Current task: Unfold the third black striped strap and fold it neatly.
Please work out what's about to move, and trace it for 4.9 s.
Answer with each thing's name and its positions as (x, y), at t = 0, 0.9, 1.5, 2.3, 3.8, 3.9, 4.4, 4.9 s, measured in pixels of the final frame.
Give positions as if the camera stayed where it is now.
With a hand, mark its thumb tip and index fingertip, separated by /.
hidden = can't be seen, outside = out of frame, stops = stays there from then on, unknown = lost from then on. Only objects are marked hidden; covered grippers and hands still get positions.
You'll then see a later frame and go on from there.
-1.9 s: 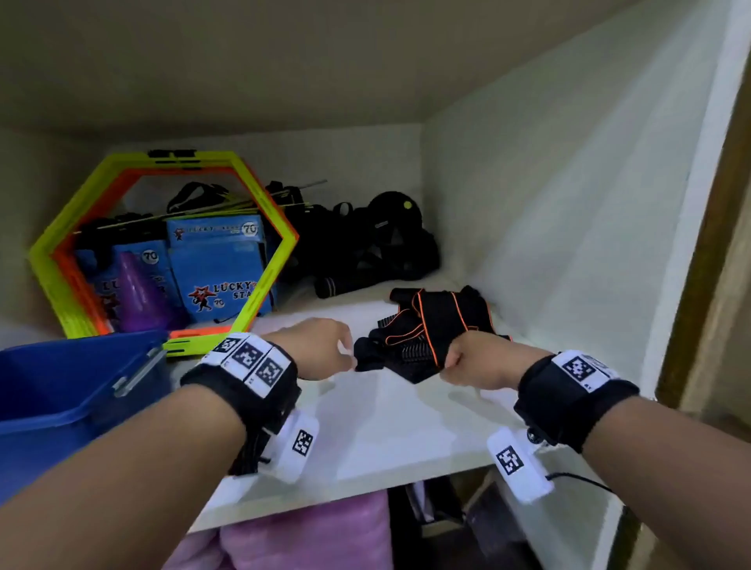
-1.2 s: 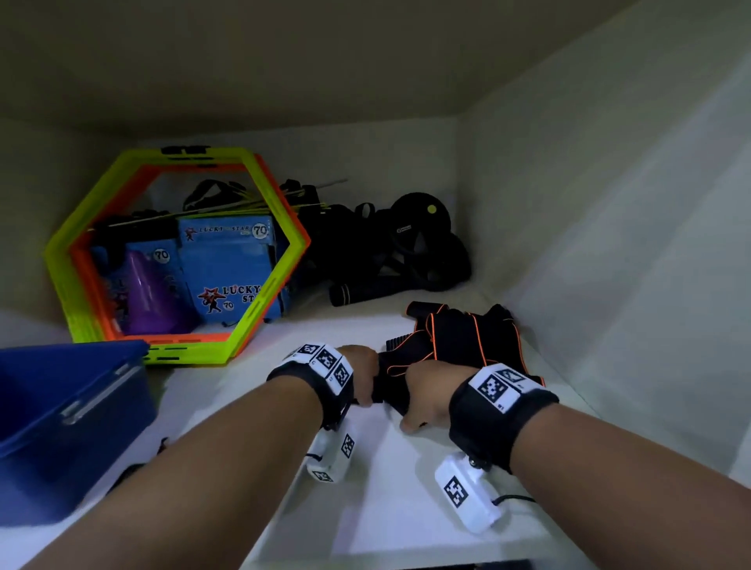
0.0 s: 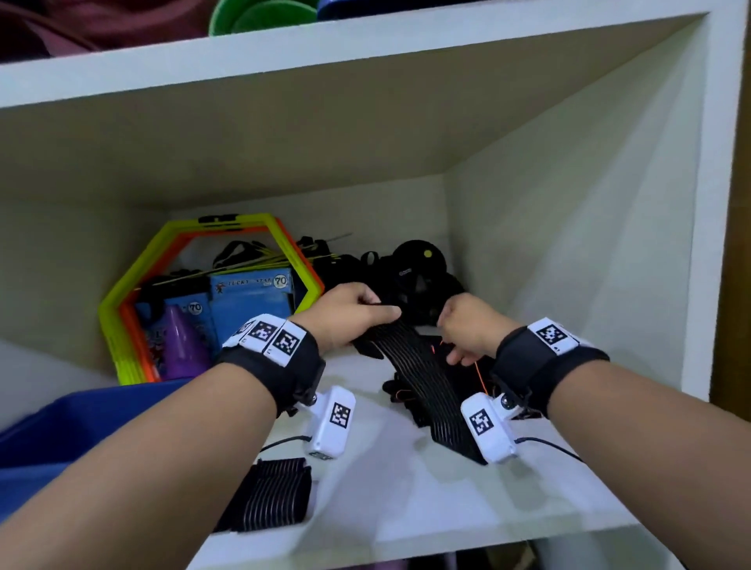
black strap with white stripes: (425, 382) (358, 423) (398, 383) (475, 407) (492, 482) (494, 490) (495, 554) (470, 527)
left hand: (400, 306)/(381, 311) (342, 363)/(344, 340) (369, 317)/(381, 304) (390, 321)/(400, 309) (450, 443)/(446, 425) (453, 448)/(445, 436) (499, 507)/(465, 468) (461, 460)/(458, 430)
right hand: (447, 324)/(438, 333) (411, 343)/(425, 349) (459, 303)/(427, 288) (507, 344)/(487, 338) (530, 433)/(565, 415) (531, 441)/(551, 434) (514, 472)/(522, 470) (529, 473)/(500, 460)

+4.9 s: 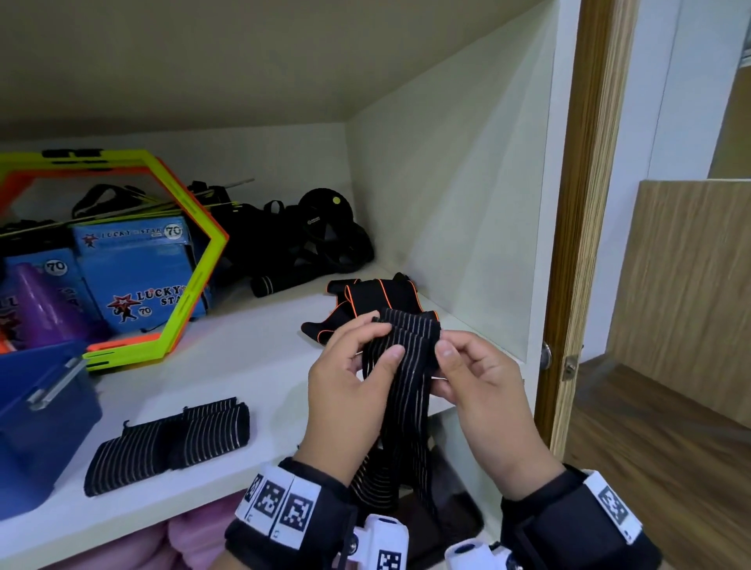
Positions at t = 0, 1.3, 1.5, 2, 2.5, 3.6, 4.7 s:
black strap with white stripes: (405, 394) (353, 412) (338, 389) (294, 294) (265, 219) (304, 377) (310, 380)
left hand: (395, 347)/(392, 323) (320, 359)/(316, 313) (290, 334)/(285, 285) (228, 216)/(217, 177) (210, 142)/(196, 125) (309, 448)/(311, 430) (308, 431)/(302, 431)
right hand: (445, 345)/(425, 341) (364, 351)/(363, 298) (349, 323)/(342, 268) (276, 206)/(275, 184) (256, 145)/(262, 131) (345, 432)/(336, 422) (343, 430)/(330, 401)

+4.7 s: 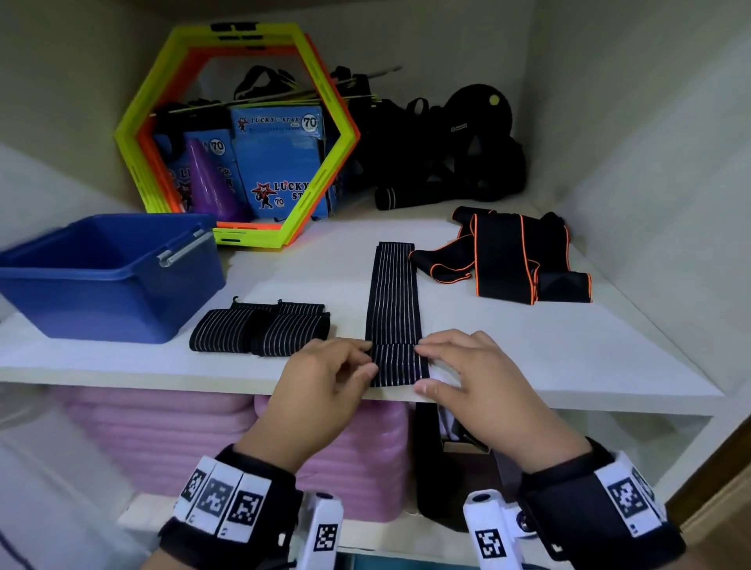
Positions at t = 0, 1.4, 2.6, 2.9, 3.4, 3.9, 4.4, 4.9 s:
black strap with white stripes: (394, 315) (397, 314) (390, 322) (390, 320) (396, 331) (395, 337) (391, 332) (394, 349)
left hand: (377, 369)/(371, 367) (365, 365)/(377, 336) (373, 346)/(377, 324) (366, 363)/(377, 324) (365, 335)/(340, 370) (370, 345)/(373, 328) (367, 360)/(372, 347) (363, 323)/(342, 358)
right hand: (416, 383)/(411, 345) (420, 364)/(420, 364) (411, 341)/(410, 336) (412, 363)/(413, 334) (419, 327)/(441, 367) (418, 333)/(421, 341) (415, 361)/(416, 348) (420, 341)/(436, 374)

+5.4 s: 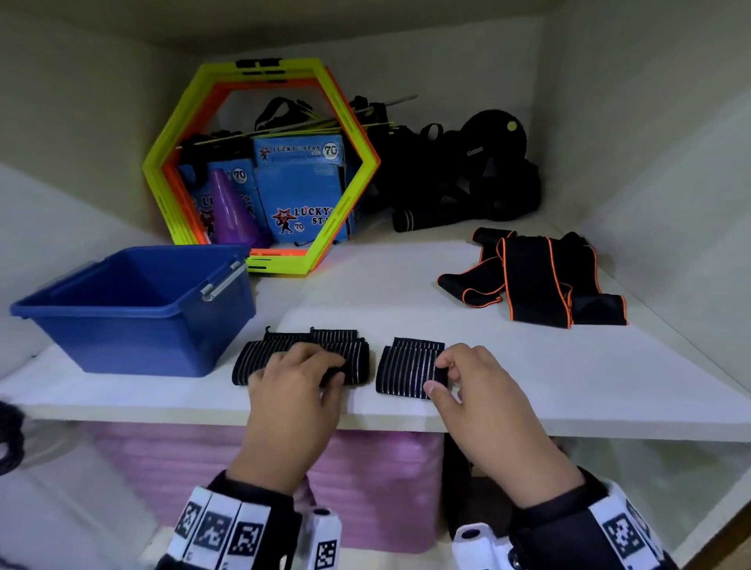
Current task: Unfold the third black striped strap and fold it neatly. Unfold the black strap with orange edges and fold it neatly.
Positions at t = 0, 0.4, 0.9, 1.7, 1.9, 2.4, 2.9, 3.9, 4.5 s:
black strap with orange edges: (537, 280) (537, 280) (539, 271) (518, 247) (534, 183) (622, 136) (660, 206) outside outside
left hand: (338, 381)/(342, 364) (369, 330)/(374, 319) (448, 288)/(476, 282) (489, 217)/(486, 223) (492, 142)/(508, 139) (604, 73)/(597, 29) (674, 99)/(685, 84) (688, 492)/(683, 507) (562, 478)/(534, 497)
right hand: (428, 381)/(435, 363) (477, 334)/(488, 328) (571, 338)/(556, 305) (563, 241)/(558, 242) (608, 154)/(608, 146) (727, 79)/(718, 50) outside (732, 455)/(741, 467) outside

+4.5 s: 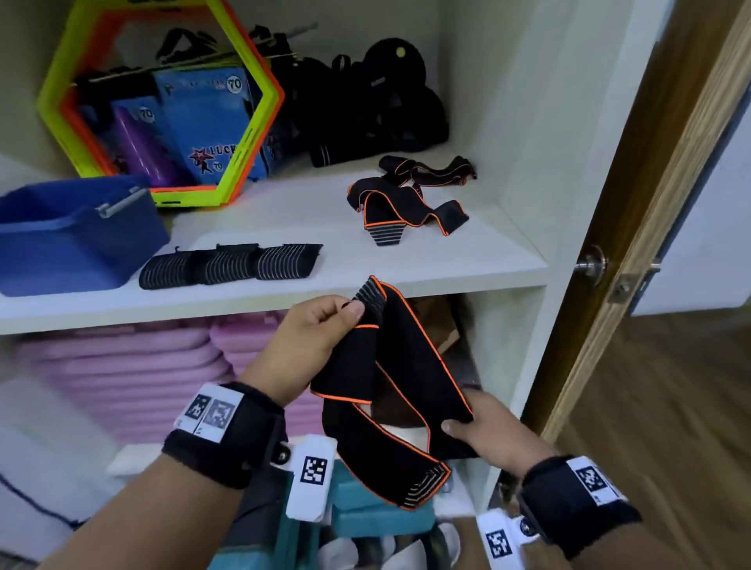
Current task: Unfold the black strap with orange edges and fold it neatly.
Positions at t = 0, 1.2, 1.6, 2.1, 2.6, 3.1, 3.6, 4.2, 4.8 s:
black strap with white stripes: (287, 261) (287, 261) (287, 261) (287, 261) (287, 261) (287, 261) (287, 261) (287, 261) (289, 234)
black strap with orange edges: (393, 388) (352, 420) (386, 422) (352, 429) (365, 416) (347, 419) (292, 323) (254, 182) (329, 200)
left hand: (364, 302)/(359, 326) (339, 395)/(337, 388) (326, 374)/(348, 363) (334, 363)/(335, 328) (334, 359)/(348, 344) (333, 357)/(348, 340) (277, 249)/(285, 219) (202, 99)/(216, 81) (289, 245)/(301, 222)
right hand: (444, 425)/(438, 411) (433, 403)/(420, 388) (411, 404)/(411, 415) (392, 387)/(387, 386) (379, 377)/(396, 369) (362, 375)/(385, 368) (305, 222)/(310, 201) (234, 66)/(219, 13) (307, 93)/(300, 57)

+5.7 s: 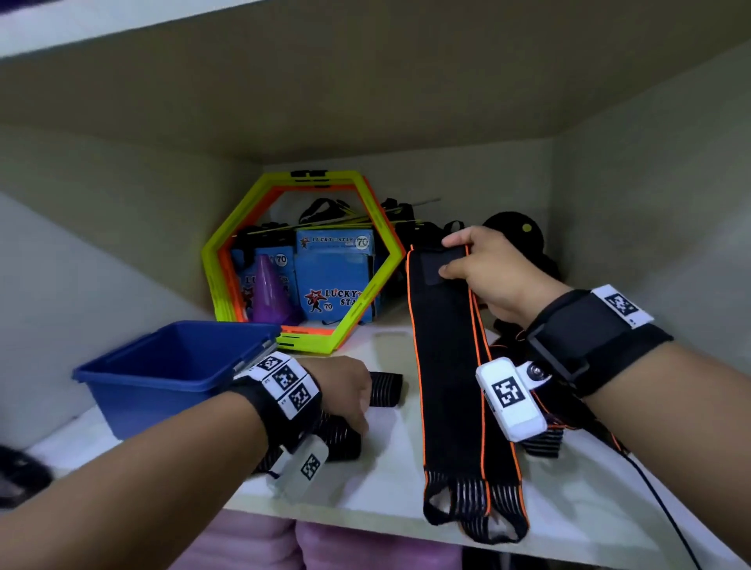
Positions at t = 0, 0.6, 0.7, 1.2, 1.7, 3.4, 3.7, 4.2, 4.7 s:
black strap with orange edges: (455, 388) (445, 330) (446, 332) (445, 233) (448, 389) (459, 426) (461, 423) stops
left hand: (368, 425)/(361, 410) (439, 232)/(430, 192) (425, 230)/(430, 204) (425, 207)/(413, 184) (442, 449)/(431, 437) (450, 369)/(439, 366) (451, 371)/(453, 380) (444, 406)/(443, 413) (423, 433)/(439, 435)
right hand: (439, 272)/(440, 245) (456, 222)/(445, 192) (451, 230)/(443, 202) (456, 221)/(466, 212) (500, 441)/(478, 420) (484, 384)/(478, 387) (487, 380)/(474, 381) (496, 409)/(490, 409) (519, 456)/(504, 441)

